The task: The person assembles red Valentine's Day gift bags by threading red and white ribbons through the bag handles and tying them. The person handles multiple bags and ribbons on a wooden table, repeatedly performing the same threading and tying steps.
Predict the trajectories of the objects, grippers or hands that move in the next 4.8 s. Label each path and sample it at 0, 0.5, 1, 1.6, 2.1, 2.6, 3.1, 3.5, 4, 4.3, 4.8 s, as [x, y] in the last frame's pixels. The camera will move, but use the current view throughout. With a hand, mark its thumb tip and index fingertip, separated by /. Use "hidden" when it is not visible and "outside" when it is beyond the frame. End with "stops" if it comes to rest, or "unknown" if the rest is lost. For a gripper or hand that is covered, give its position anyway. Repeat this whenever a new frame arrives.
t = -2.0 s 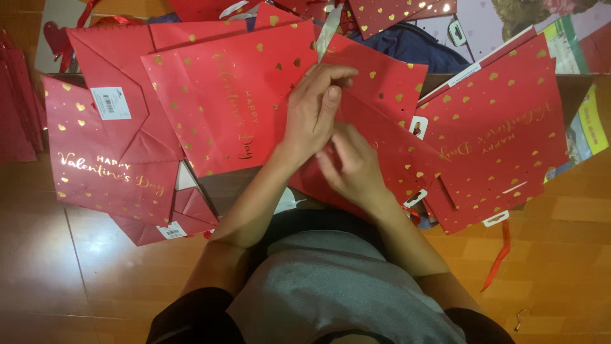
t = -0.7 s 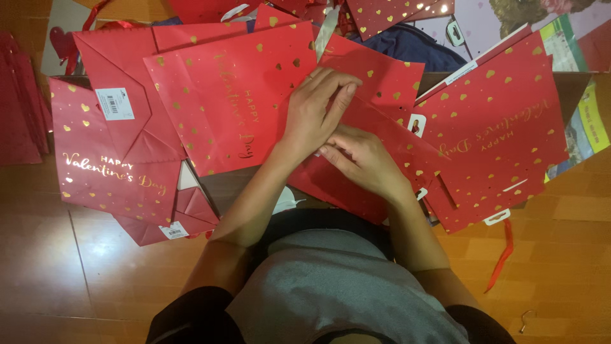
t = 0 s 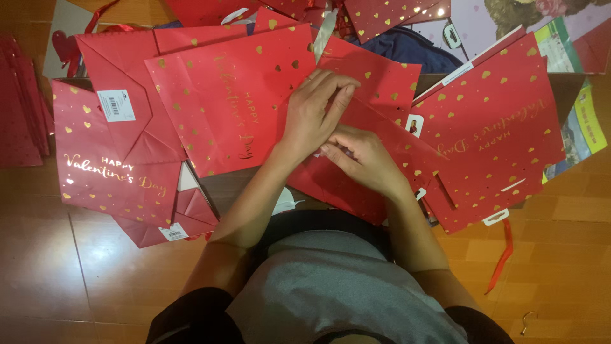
left hand: [351, 87]/[351, 84] [349, 88]/[351, 83] [349, 87]/[351, 84] [352, 89]/[352, 86] [353, 88]/[353, 85] [351, 86]/[353, 82] [334, 73]/[340, 61] [325, 70]/[335, 61] [255, 47]/[293, 41] [292, 66]/[298, 70] [312, 108]/[293, 59]
right hand: [323, 149]/[323, 148] [316, 174]/[318, 154] [311, 186]/[306, 171] [311, 173]/[311, 165] [314, 165]/[313, 156] [312, 177]/[313, 169] [343, 155]/[345, 149] [336, 163]/[342, 150] [305, 202]/[299, 187] [304, 203]/[309, 196] [308, 207]/[305, 201]

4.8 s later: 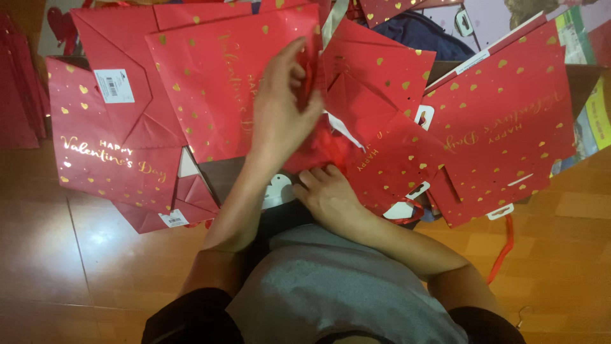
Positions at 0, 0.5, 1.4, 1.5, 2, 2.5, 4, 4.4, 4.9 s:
red Valentine's gift bag with gold hearts: [234, 81] [258, 97] [80, 116] [50, 126] [139, 126] stops
red Valentine's gift bag with barcode sticker: [379, 158] [371, 157] [260, 171] stops
white ribbon: hidden hidden hidden hidden hidden hidden [204, 128] [261, 118] [201, 135]
red ribbon: hidden hidden hidden hidden hidden [223, 128] [245, 162] [268, 162] [264, 161]
left hand: [316, 95]/[298, 41] [317, 118]/[309, 71] [186, 164]/[179, 147] [172, 142]/[160, 125] [185, 107]/[174, 92] [241, 179]/[239, 163] [262, 125]/[262, 119] [295, 129]/[289, 122] [244, 167]/[229, 150]
right hand: [306, 198]/[304, 192] [328, 161]/[343, 118] [258, 99]/[263, 63] [220, 105]/[217, 68] [206, 118]/[186, 102] [252, 174]/[240, 169] [314, 131]/[316, 121] [329, 106]/[332, 100] [248, 157]/[226, 138]

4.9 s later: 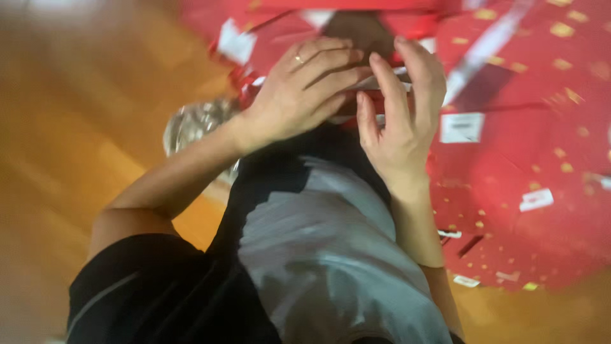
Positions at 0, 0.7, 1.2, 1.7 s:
white ribbon: [387, 81] [410, 95] [385, 91] [301, 105]
left hand: [340, 95]/[358, 69] [325, 61]/[312, 21] [320, 59]/[321, 35] [319, 98]/[316, 86]
right hand: [363, 92]/[377, 58] [317, 106]/[304, 80] [316, 100]/[305, 78] [304, 117]/[295, 72]

